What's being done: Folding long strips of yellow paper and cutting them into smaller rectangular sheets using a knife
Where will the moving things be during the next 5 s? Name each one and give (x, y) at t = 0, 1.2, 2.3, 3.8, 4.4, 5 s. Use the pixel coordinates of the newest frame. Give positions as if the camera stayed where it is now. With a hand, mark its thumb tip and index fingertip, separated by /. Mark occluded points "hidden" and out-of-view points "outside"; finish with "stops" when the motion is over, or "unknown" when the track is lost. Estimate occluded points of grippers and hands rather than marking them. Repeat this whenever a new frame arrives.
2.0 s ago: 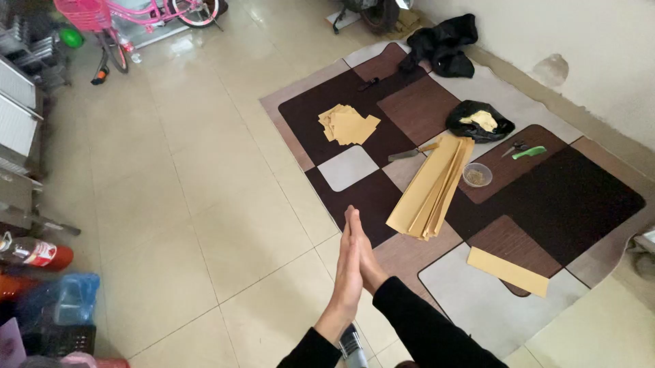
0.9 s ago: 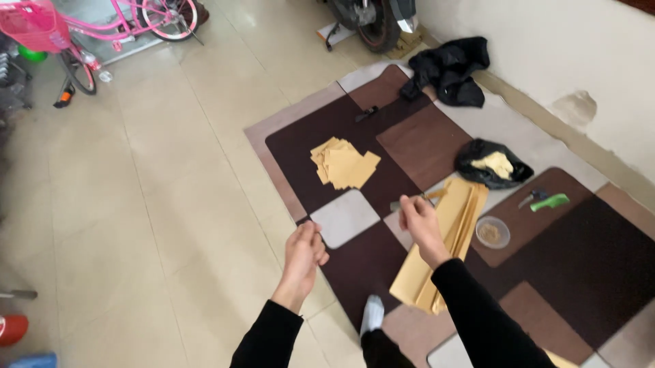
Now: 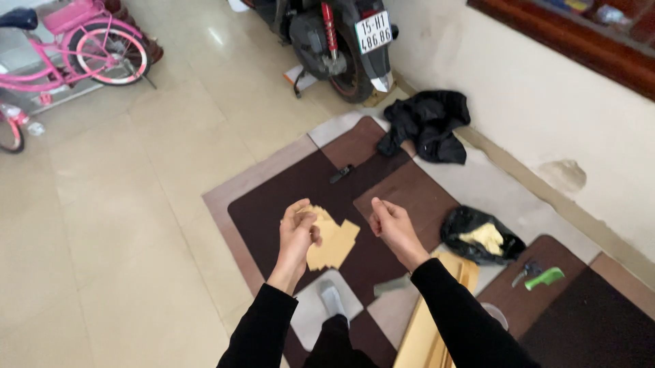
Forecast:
knife with wooden handle: (401, 283) (401, 283) (401, 283) (401, 283) (401, 283) (426, 308)
left hand: (312, 217)/(306, 204) (217, 143)/(225, 146) (401, 301)/(405, 292) (429, 329)/(432, 335) (423, 306)/(426, 316) (448, 294)/(439, 310)
right hand: (374, 198)/(376, 222) (253, 142)/(220, 134) (336, 236)/(330, 241) (342, 234)/(333, 237) (366, 211)/(355, 215) (391, 247)/(387, 256)

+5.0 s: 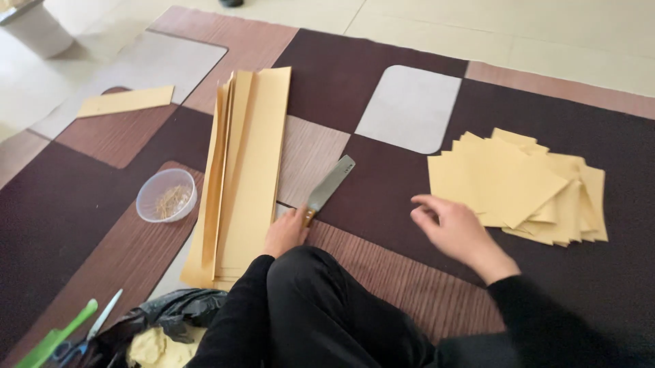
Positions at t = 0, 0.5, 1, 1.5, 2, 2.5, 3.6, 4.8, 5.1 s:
yellow paper strip: (261, 169) (261, 169) (264, 166) (288, 160) (354, 163) (401, 196) (422, 209) stops
left hand: (305, 232)/(304, 204) (271, 224)/(247, 216) (257, 227)/(258, 231) (300, 189)/(289, 203) (407, 173)/(404, 190) (417, 202)/(424, 213) (420, 232)/(425, 207) (429, 231)/(431, 207) (429, 231)/(433, 207)
right hand: (418, 216)/(413, 201) (420, 213)/(418, 204) (433, 216)/(430, 208) (432, 218)/(429, 203) (429, 221)/(427, 194) (514, 225)/(511, 229) (493, 222)/(490, 227) (491, 230)/(489, 234) (492, 230)/(490, 235)

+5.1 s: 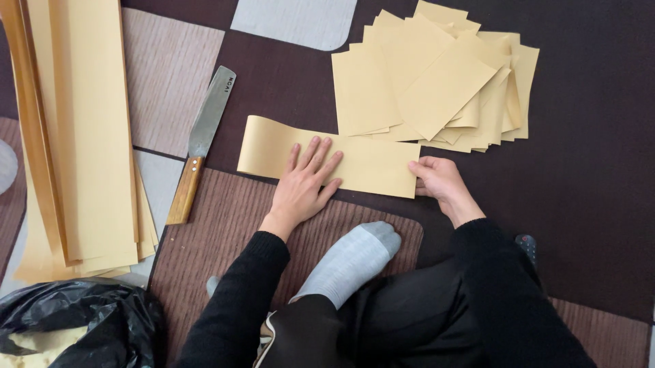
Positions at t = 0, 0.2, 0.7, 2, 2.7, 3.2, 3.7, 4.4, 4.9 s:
yellow paper strip: (331, 159) (331, 159) (331, 159) (334, 161) (353, 166) (376, 174) (376, 176) (371, 179) (369, 177)
left hand: (340, 181)/(342, 151) (341, 181)/(343, 152) (342, 182)/(343, 152) (341, 183)/(344, 153) (286, 178)/(278, 145) (295, 183)/(292, 153) (293, 185)/(291, 155) (291, 200)/(293, 170) (285, 215)/(289, 185)
right hand: (412, 164)/(411, 167) (413, 164)/(411, 167) (413, 164)/(412, 167) (414, 167)/(414, 170) (434, 166)/(435, 172) (456, 175)/(454, 183) (435, 160)/(455, 169) (291, 168)/(294, 157) (288, 176)/(284, 162)

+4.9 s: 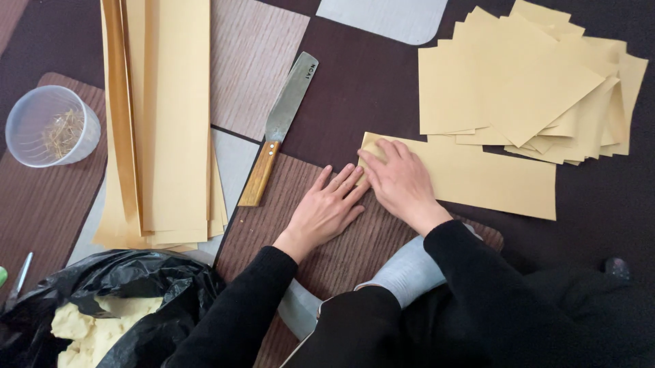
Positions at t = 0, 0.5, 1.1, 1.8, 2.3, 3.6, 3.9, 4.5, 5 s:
knife with wooden handle: (277, 130) (277, 130) (277, 130) (277, 130) (277, 130) (346, 129) (349, 144) stops
yellow paper strip: (458, 177) (459, 178) (458, 175) (460, 181) (449, 179) (520, 163) (521, 162) (522, 160) (523, 157)
left hand: (362, 208)/(369, 178) (363, 207)/(369, 177) (359, 195)/(363, 182) (357, 180)/(354, 177) (374, 145)/(373, 148) (324, 166)/(307, 143) (322, 177)/(310, 153) stops
right hand: (367, 168)/(362, 153) (374, 150)/(368, 137) (373, 149)/(368, 136) (391, 163)/(399, 128) (421, 161)/(427, 155) (538, 149)/(525, 148) (539, 144)/(526, 140) (542, 141)/(529, 136) (543, 137)/(530, 132)

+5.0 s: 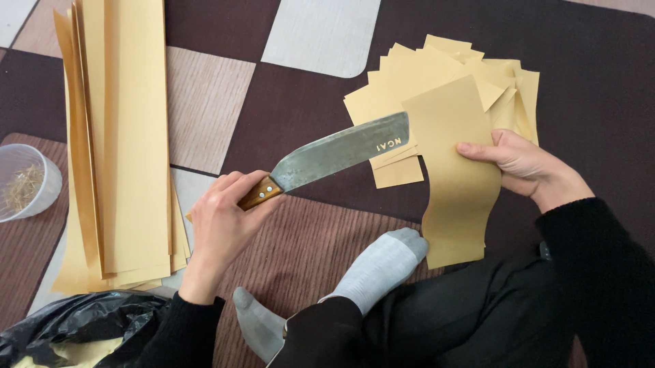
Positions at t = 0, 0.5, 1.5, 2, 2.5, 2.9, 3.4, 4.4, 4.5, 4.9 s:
knife with wooden handle: (302, 168) (301, 167) (296, 164) (300, 166) (341, 155) (320, 161) (342, 159) (329, 162) (313, 165) (340, 161)
yellow paper strip: (455, 170) (454, 168) (455, 167) (448, 168) (427, 176) (437, 173) (432, 173) (432, 177) (436, 176) (424, 180)
left hand: (278, 199)/(266, 178) (279, 198)/(264, 176) (275, 199)/(260, 176) (278, 195)/(266, 173) (324, 183)/(312, 162) (302, 183)/(290, 162) (320, 182)/(309, 160) (307, 184)/(293, 164) (293, 189)/(279, 165) (322, 184)/(311, 159)
right hand: (465, 150)/(457, 149) (463, 150)/(454, 148) (461, 147)/(453, 145) (451, 153)/(444, 153) (421, 166)/(420, 157) (438, 167)/(434, 164) (430, 169)/(431, 174) (434, 175)/(433, 176) (439, 172)/(437, 172) (424, 179)/(425, 181)

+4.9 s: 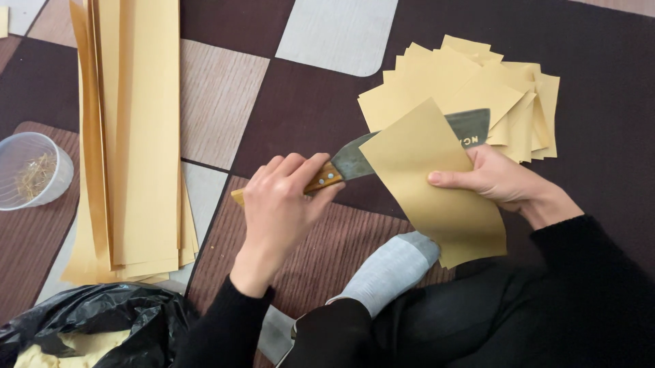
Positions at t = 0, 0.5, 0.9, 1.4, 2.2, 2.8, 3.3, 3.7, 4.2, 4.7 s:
knife with wooden handle: (353, 159) (331, 163) (354, 161) (347, 168) (350, 165) (296, 142) (231, 174) stops
yellow paper strip: (435, 182) (445, 180) (437, 185) (436, 185) (431, 191) (429, 193) (414, 182) (377, 160) (296, 171) (327, 194)
left hand: (333, 182)/(323, 157) (310, 185)/(298, 161) (334, 183)/(323, 157) (322, 188)/(313, 164) (331, 189)/(322, 161) (277, 176)/(259, 151) (234, 199)/(214, 193) (306, 184)/(288, 158) (224, 170)/(230, 174) (299, 210)/(300, 180)
right hand: (436, 181)/(436, 183) (453, 179)/(450, 172) (440, 186)/(438, 184) (442, 190)/(439, 186) (434, 198)/(433, 189) (433, 198)/(444, 198) (397, 145)/(400, 149) (362, 132)/(370, 144) (390, 204)/(390, 199) (367, 198)/(370, 204)

